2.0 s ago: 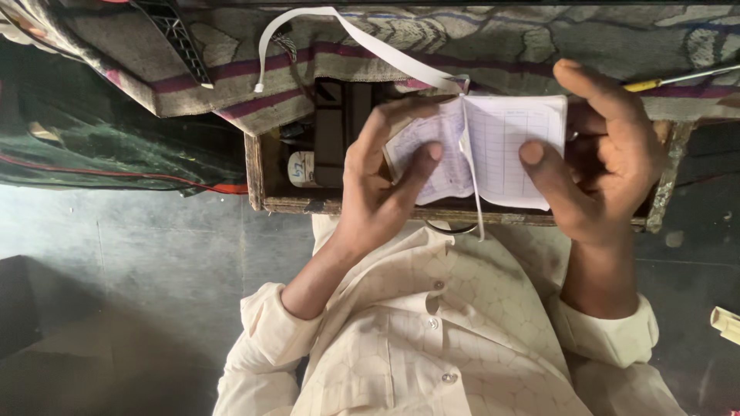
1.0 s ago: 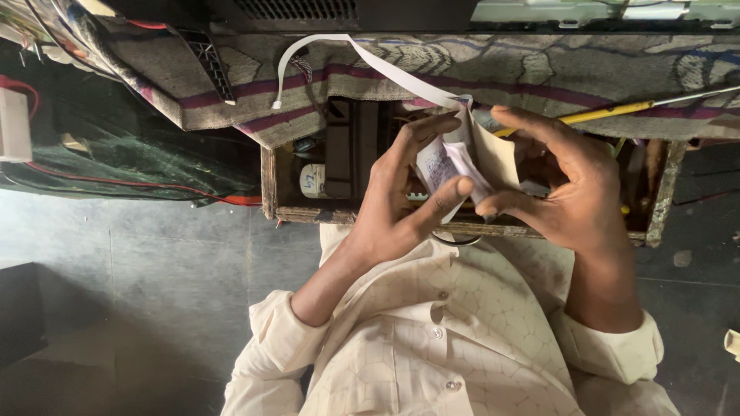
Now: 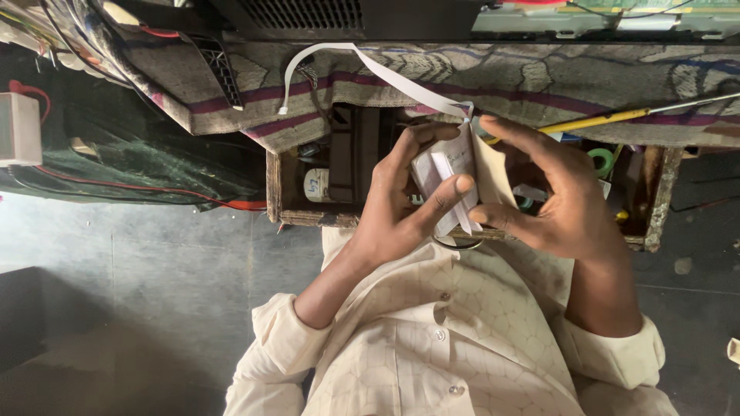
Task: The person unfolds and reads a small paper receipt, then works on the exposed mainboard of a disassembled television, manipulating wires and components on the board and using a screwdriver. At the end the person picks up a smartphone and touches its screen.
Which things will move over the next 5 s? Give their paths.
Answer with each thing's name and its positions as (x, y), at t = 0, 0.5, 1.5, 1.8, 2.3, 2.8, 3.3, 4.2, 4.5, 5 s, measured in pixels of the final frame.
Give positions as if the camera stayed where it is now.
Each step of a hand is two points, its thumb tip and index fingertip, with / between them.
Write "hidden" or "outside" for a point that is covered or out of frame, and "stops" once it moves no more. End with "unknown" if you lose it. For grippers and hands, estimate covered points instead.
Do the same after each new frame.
small notebook with red cover: (465, 176) (536, 195) outside outside hidden hidden hidden hidden hidden hidden
left hand: (468, 184)/(453, 131) (510, 187)/(510, 147) outside outside unknown
right hand: (471, 215)/(489, 124) (549, 218)/(576, 132) outside outside unknown

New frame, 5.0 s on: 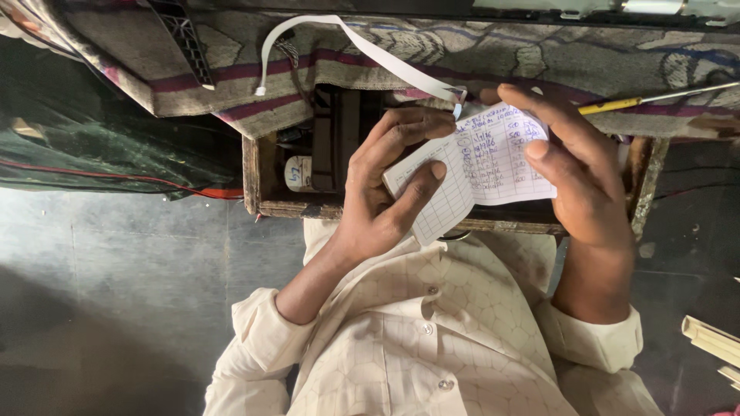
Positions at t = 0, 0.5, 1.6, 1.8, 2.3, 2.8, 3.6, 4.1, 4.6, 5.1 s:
small notebook with red cover: (472, 169) (412, 143) (408, 97) (419, 96) (411, 95) (404, 90) (389, 87) (378, 80) (369, 80) (360, 83)
left hand: (429, 173)/(436, 139) (383, 149)/(385, 115) (367, 131)/(355, 84) (376, 131)/(365, 83) (368, 131)/(354, 87) (362, 128)/(350, 81) (350, 123)/(340, 76) (341, 113)/(331, 72) (339, 112)/(324, 69) (332, 114)/(322, 76)
right hand: (530, 145)/(505, 93) (474, 117)/(449, 82) (460, 83)/(445, 54) (471, 79)/(458, 49) (466, 81)/(451, 49) (458, 76)/(445, 44) (438, 74)/(424, 41) (418, 64)/(405, 39) (407, 64)/(394, 40) (399, 71)/(386, 44)

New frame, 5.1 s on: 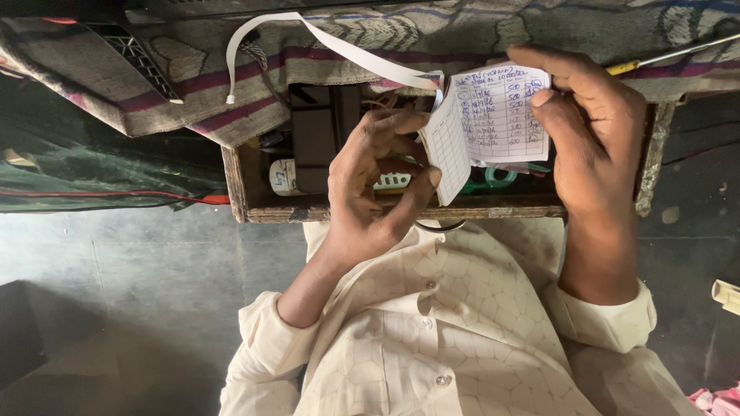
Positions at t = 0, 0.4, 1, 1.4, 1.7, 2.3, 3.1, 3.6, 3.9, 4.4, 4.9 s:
small notebook with red cover: (479, 125) (473, 122) (467, 124) (460, 127) (446, 136) (444, 131) (436, 136) (428, 167) (393, 128) (397, 171) (605, 156)
left hand: (433, 173)/(421, 119) (427, 174)/(417, 123) (422, 173)/(415, 127) (419, 176)/(413, 128) (411, 185)/(400, 141) (396, 182)/(389, 138) (407, 184)/(400, 137) (388, 196)/(393, 159) (187, 152)/(160, 142) (297, 178)/(285, 167) (496, 89)/(525, 55)
right hand: (544, 100)/(525, 59) (534, 99)/(517, 57) (516, 100)/(501, 66) (515, 107)/(498, 64) (504, 114)/(486, 73) (491, 107)/(477, 69) (471, 138)/(463, 87) (472, 164)/(453, 132) (458, 165)/(441, 134) (433, 173)/(431, 165) (650, 185)/(672, 175)

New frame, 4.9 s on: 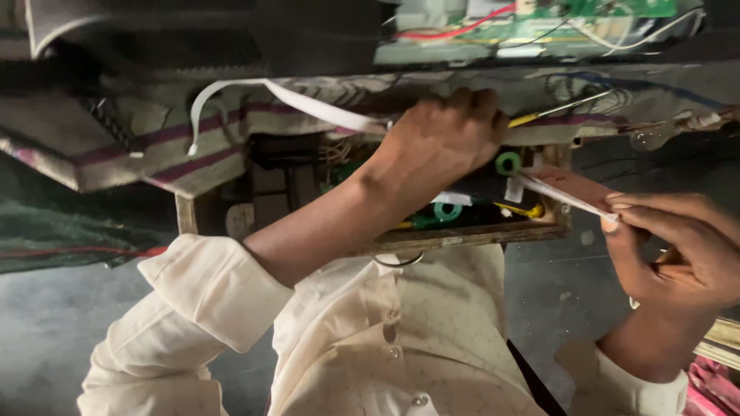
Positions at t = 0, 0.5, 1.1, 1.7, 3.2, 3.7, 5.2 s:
small notebook with red cover: (567, 191) (553, 165) hidden hidden hidden hidden hidden
white paper receipt: (461, 199) (461, 199) (461, 199) (461, 199) (461, 199) (461, 199) (432, 246)
left hand: (468, 136)/(491, 108) (481, 120)/(507, 89) (495, 143)/(507, 127) (488, 152)/(505, 124) (495, 403)/(512, 393) (417, 214)/(415, 203) (382, 258)/(362, 246)
right hand: (607, 213)/(624, 204) (572, 194)/(575, 197) (511, 162)/(509, 158) (533, 187)/(531, 159) (489, 141)/(487, 133) (469, 196)/(469, 176) (529, 257)/(509, 239)

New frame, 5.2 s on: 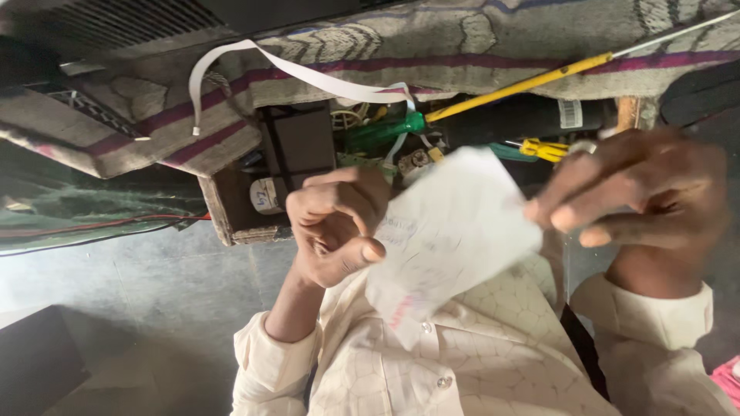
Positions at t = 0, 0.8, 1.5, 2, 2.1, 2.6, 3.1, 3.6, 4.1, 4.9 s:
white paper receipt: (449, 237) (463, 156) (469, 134) (474, 133) (475, 132) (473, 131) (472, 134) (470, 150) (468, 144) (474, 145)
left hand: (381, 257)/(367, 236) (390, 150)/(345, 113) (407, 162)/(401, 140) (414, 162)/(408, 129) (417, 163)/(411, 126) (416, 164)/(392, 92) (412, 160)/(386, 91) (407, 157)/(338, 91) (402, 156)/(331, 93) (410, 157)/(374, 93)
right hand: (580, 249)/(552, 227) (486, 167)/(496, 147) (488, 152)/(517, 106) (488, 144)/(541, 56) (483, 143)/(540, 45) (486, 144)/(531, 54) (485, 141)/(523, 58) (498, 131)/(518, 60) (521, 126)/(527, 58) (505, 132)/(518, 75)

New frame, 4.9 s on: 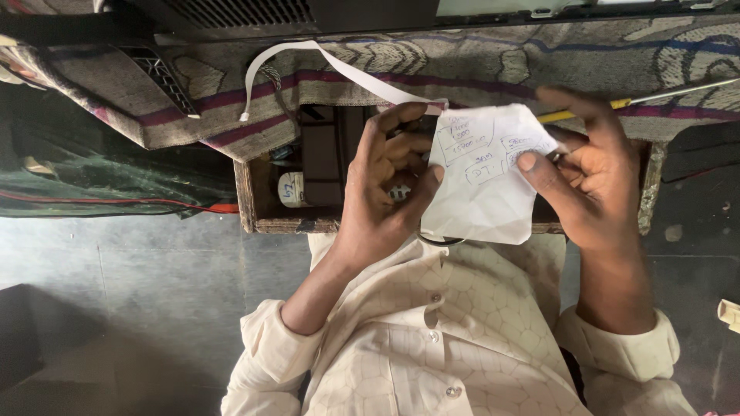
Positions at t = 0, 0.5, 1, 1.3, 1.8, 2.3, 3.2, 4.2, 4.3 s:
white paper receipt: (486, 173) (478, 176) (480, 195) (478, 173) (478, 183) (480, 189) (483, 196) (479, 238) (476, 234)
left hand: (439, 172)/(415, 110) (411, 169)/(439, 149) (456, 176)/(443, 120) (451, 172)/(437, 120) (449, 185)/(447, 145) (449, 189)/(450, 150) (449, 173)/(452, 161) (472, 194)/(467, 186) (467, 191)/(460, 185)
right hand: (526, 162)/(545, 112) (531, 159)/(511, 156) (500, 179)/(510, 144) (501, 176)/(522, 129) (503, 170)/(518, 129) (507, 165)/(511, 153) (513, 162)/(513, 161) (475, 216)/(487, 204) (475, 212)/(487, 202)

